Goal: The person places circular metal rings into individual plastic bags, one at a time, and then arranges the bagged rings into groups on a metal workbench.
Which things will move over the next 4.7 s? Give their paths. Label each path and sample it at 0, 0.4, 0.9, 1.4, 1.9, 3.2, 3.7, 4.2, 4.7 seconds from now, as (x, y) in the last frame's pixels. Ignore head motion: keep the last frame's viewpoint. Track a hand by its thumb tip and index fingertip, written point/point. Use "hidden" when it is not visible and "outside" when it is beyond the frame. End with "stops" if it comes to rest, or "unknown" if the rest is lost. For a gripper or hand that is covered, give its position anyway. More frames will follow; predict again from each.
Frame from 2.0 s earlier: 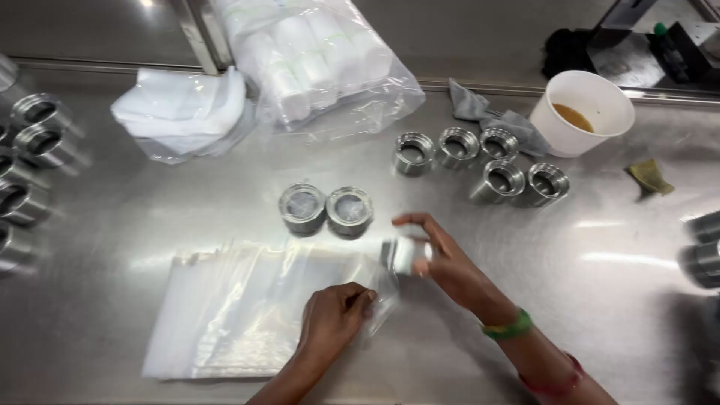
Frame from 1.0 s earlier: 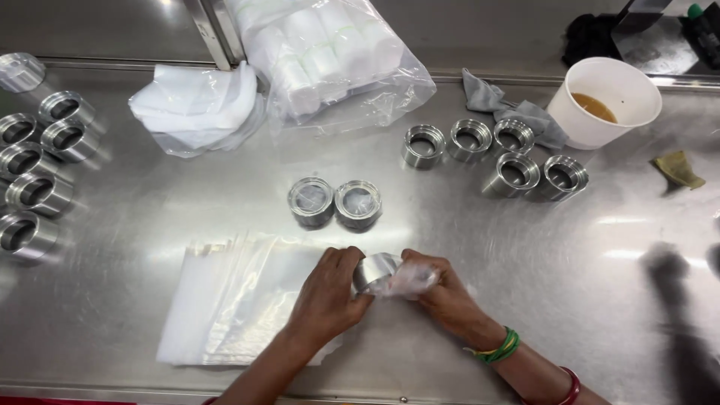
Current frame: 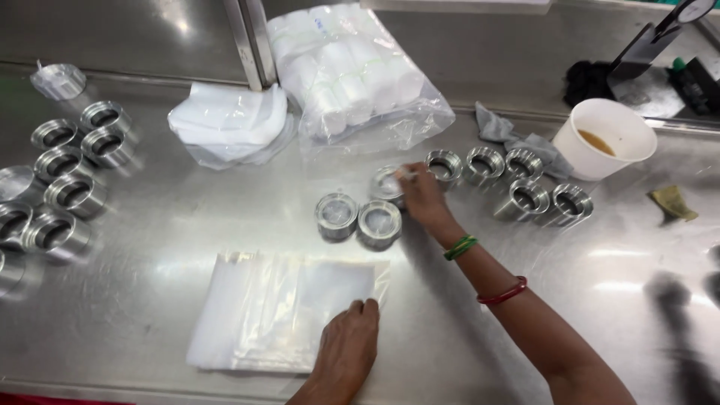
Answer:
steel ring: (389, 185) (371, 188) stops
steel ring: (442, 168) (430, 198) (398, 290) (404, 294) (398, 273) (403, 213) stops
steel ring: (485, 164) (485, 164) (485, 164) (485, 164) (485, 164) (441, 239) (407, 299) (405, 287) (403, 277)
clear plastic bag: (389, 182) (371, 186) stops
clear plastic bag: (349, 295) (350, 293) (365, 306) (410, 296) (401, 289) (403, 211) stops
clear plastic bag: hidden hidden hidden hidden hidden (360, 302) (372, 309) (418, 286) (407, 292)
left hand: (364, 326)/(366, 321) (376, 316)/(364, 312) (363, 297)/(364, 315) (410, 274)/(407, 290) (386, 295)/(375, 271) (385, 315)/(383, 319) (379, 303)/(379, 319) (427, 274)/(423, 285) (398, 297)/(384, 280)
right hand: (397, 172)/(406, 165) (410, 222)/(427, 184) (380, 309)/(388, 263) (381, 316)/(392, 274) (412, 308)/(395, 297) (429, 261)/(440, 219) (399, 314)/(401, 272) (389, 302)/(405, 266) (422, 309)/(405, 304)

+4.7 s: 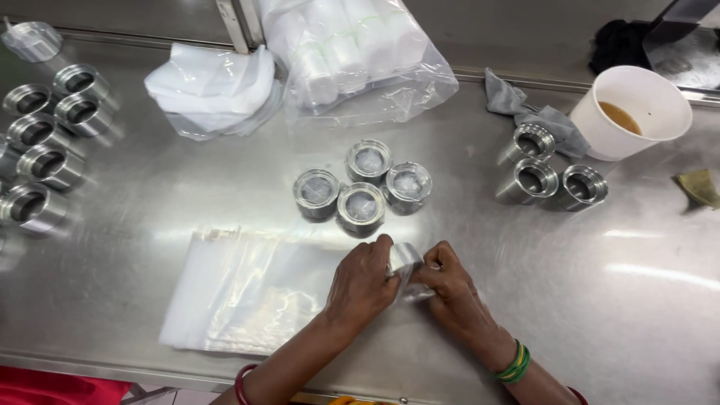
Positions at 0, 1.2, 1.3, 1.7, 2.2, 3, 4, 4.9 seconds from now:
steel ring: (403, 260) (415, 156) stops
steel ring: (532, 181) (531, 179) (514, 205) (409, 282) (409, 275) (411, 264) (459, 126) (440, 136)
steel ring: (531, 143) (531, 143) (531, 143) (531, 143) (531, 143) (531, 143) (531, 143) (418, 295)
clear plastic bag: (407, 276) (415, 154) stops
clear plastic bag: hidden (348, 284) (347, 285) (363, 292) (335, 305) (413, 278) (459, 124) (440, 134)
clear plastic bag: hidden hidden hidden hidden hidden hidden (355, 275) (372, 293)
left hand: (399, 275)/(385, 258) (385, 309)/(371, 307) (381, 300)/(380, 301) (380, 288)/(377, 301) (375, 269)/(363, 281) (394, 288)/(385, 264) (359, 309)/(365, 306) (394, 294)/(390, 309)
right hand: (425, 289)/(406, 284) (499, 184)/(550, 152) (483, 215)/(516, 188) (398, 292)/(402, 251) (388, 293)/(395, 253) (426, 298)/(411, 278) (474, 121)/(485, 121) (418, 310)/(418, 261)

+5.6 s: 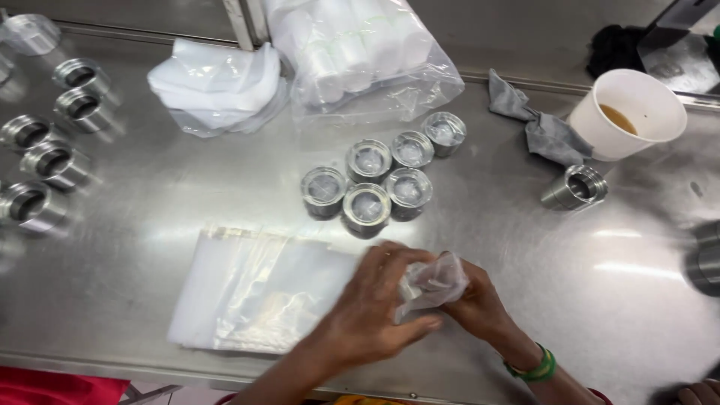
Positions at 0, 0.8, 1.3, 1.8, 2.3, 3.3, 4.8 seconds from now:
steel ring: (414, 283) (437, 280) (456, 195) stops
steel ring: (579, 187) (579, 187) (579, 187) (472, 254) (423, 281) (420, 297) (461, 158)
clear plastic bag: (433, 283) (436, 287) (456, 192) stops
clear plastic bag: hidden hidden (336, 281) (335, 286) (347, 286) (426, 300) (463, 159)
left hand: (441, 318)/(427, 259) (420, 330)/(401, 287) (369, 328)/(357, 299) (351, 338)/(350, 309) (366, 304)/(363, 305) (426, 306)/(416, 294) (402, 220)/(423, 179)
right hand: (424, 298)/(422, 279) (424, 283)/(447, 251) (497, 161)/(513, 156) (452, 272)/(472, 213) (418, 300)/(428, 249) (409, 306)/(415, 285) (445, 208)/(485, 143)

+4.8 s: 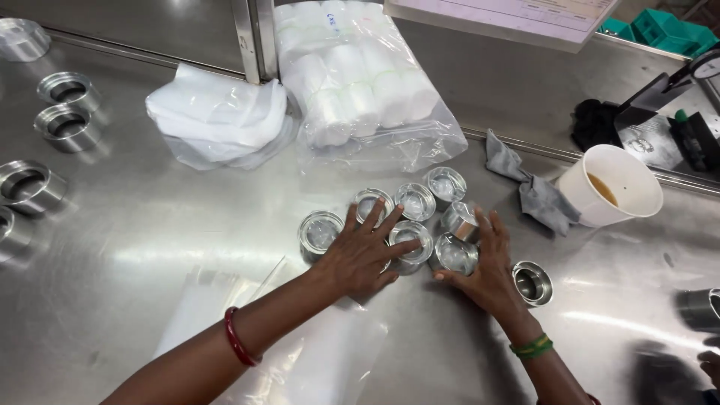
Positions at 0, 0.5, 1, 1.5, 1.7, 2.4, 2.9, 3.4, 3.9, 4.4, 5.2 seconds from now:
steel ring in clear bag: (322, 234) (309, 220) (287, 217) (173, 217) (71, 260) outside outside outside outside hidden hidden
steel ring in clear bag: hidden hidden (353, 241) (252, 233) (174, 255) (54, 282) (81, 269) (48, 286) (48, 286) (48, 286) hidden
steel ring: (372, 209) (378, 200) (362, 195) (246, 190) (153, 206) (37, 225) (54, 228) (54, 228) (54, 228) (54, 228) hidden
steel ring: (409, 244) (404, 239) (384, 234) (284, 218) (207, 230) (110, 244) (110, 244) (110, 244) (110, 244) (110, 244) hidden
steel ring: (414, 202) (414, 202) (409, 207) (301, 191) (226, 196) (131, 193) stops
steel ring: (446, 186) (446, 186) (431, 181) (367, 181) (286, 174) (202, 176) stops
steel ring: (454, 255) (459, 244) (441, 246) (334, 222) (270, 221) (185, 230) stops
steel ring: (460, 220) (477, 213) (467, 197) (379, 161) (379, 161) (379, 161) (345, 189) (280, 195) stops
steel ring: (530, 283) (530, 283) (530, 283) (530, 283) (530, 283) (530, 283) (530, 283) (530, 283) (530, 283) (454, 319) (411, 371)
stack of flat plastic bags: (270, 335) (270, 335) (270, 335) (270, 335) (270, 335) (270, 335) (270, 335) (269, 360) stops
clear plastic bag: (372, 207) (378, 198) (362, 193) (245, 188) (153, 204) (37, 223) (55, 226) (55, 226) (55, 226) (55, 226) hidden
clear plastic bag: (409, 242) (404, 237) (384, 231) (283, 215) (206, 228) (110, 242) (110, 242) (110, 242) (110, 242) (110, 242) hidden
clear plastic bag: (414, 200) (414, 200) (409, 205) (301, 189) (225, 194) (130, 191) stops
clear plastic bag: (446, 183) (446, 183) (431, 179) (366, 179) (285, 171) (200, 172) stops
clear plastic bag: (454, 253) (459, 242) (441, 243) (333, 219) (269, 219) (184, 228) stops
clear plastic bag: (460, 220) (477, 213) (467, 195) (379, 159) (379, 159) (379, 159) (346, 187) (280, 194) stops
clear plastic bag: hidden hidden hidden hidden hidden hidden hidden hidden hidden (330, 348) (365, 353)
left hand: (398, 276)/(421, 237) (383, 262)/(397, 233) (364, 266)/(375, 228) (267, 261)/(272, 218) (196, 276)/(192, 229) (70, 280)/(23, 240) (103, 265)/(80, 252) (253, 338)/(225, 318) outside/(354, 383) outside/(356, 393) (377, 359)/(369, 366)
right hand: (439, 266)/(481, 206) (473, 232)/(487, 214) (424, 232)/(439, 202) (311, 243)/(328, 200) (244, 246)/(255, 203) (285, 206)/(295, 187) (313, 223)/(341, 190) (316, 329)/(312, 289) (456, 276)/(466, 243) (423, 351)/(437, 290) (411, 384)/(403, 309)

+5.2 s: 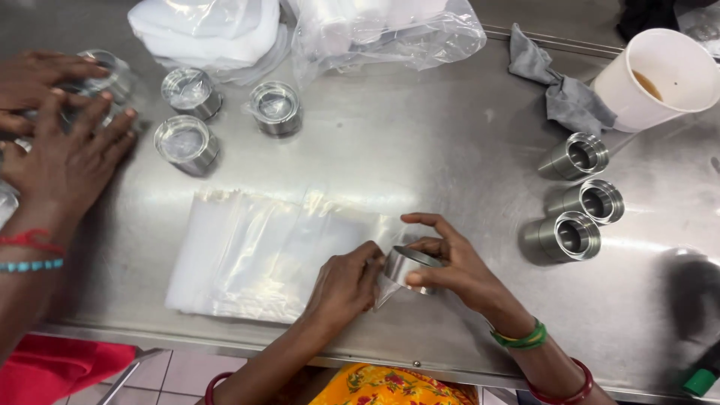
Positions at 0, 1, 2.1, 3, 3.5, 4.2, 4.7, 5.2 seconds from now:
steel ring: (412, 268) (412, 233) (370, 149) stops
steel ring: (578, 155) (578, 155) (427, 179) (413, 251) (377, 243) (400, 240) (427, 231) (430, 143)
clear plastic bag: (371, 259) (421, 247) (371, 147) stops
clear plastic bag: hidden hidden (340, 255) (354, 239) (366, 259) (420, 262) (427, 231) (431, 140)
left hand: (384, 264)/(377, 271) (406, 247)/(394, 225) (365, 282)/(354, 283) (379, 253)/(375, 262) (373, 214)/(362, 242) (387, 266)/(379, 227) (406, 299)/(388, 252) (346, 290)/(349, 285)
right hand: (413, 280)/(409, 217) (409, 267)/(412, 265) (401, 198)/(417, 162) (410, 247)/(410, 214) (368, 282)/(380, 227) (408, 264)/(409, 259) (425, 221)/(448, 197) (450, 166)/(467, 153)

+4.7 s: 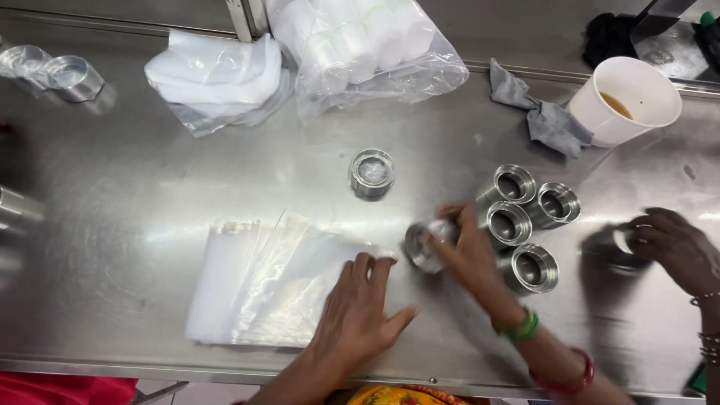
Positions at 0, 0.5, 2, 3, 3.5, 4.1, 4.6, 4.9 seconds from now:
steel ring: (429, 244) (426, 162) stops
steel ring: (506, 225) (506, 225) (391, 256) (398, 210) (401, 204) stops
steel ring: (512, 186) (512, 186) (512, 186) (512, 186) (452, 230) (384, 264) (391, 258) (398, 249)
clear plastic bag: (429, 244) (427, 159) stops
clear plastic bag: (338, 270) (341, 279) (408, 245) (398, 208) (401, 202) stops
clear plastic bag: hidden hidden hidden (344, 268) (340, 267) (359, 262) (423, 245) (401, 264)
left hand: (411, 312)/(392, 268) (351, 308)/(354, 303) (397, 272)/(388, 234) (363, 314)/(365, 293) (371, 286)/(359, 287) (369, 262)/(357, 266) (386, 274)/(375, 246) (391, 263)/(375, 244)
right hand: (424, 236)/(444, 212) (444, 183)/(458, 170) (403, 271)/(399, 252) (391, 186)/(407, 169) (432, 258)/(446, 202) (386, 247)/(396, 233) (412, 266)/(411, 258) (421, 279)/(400, 270)

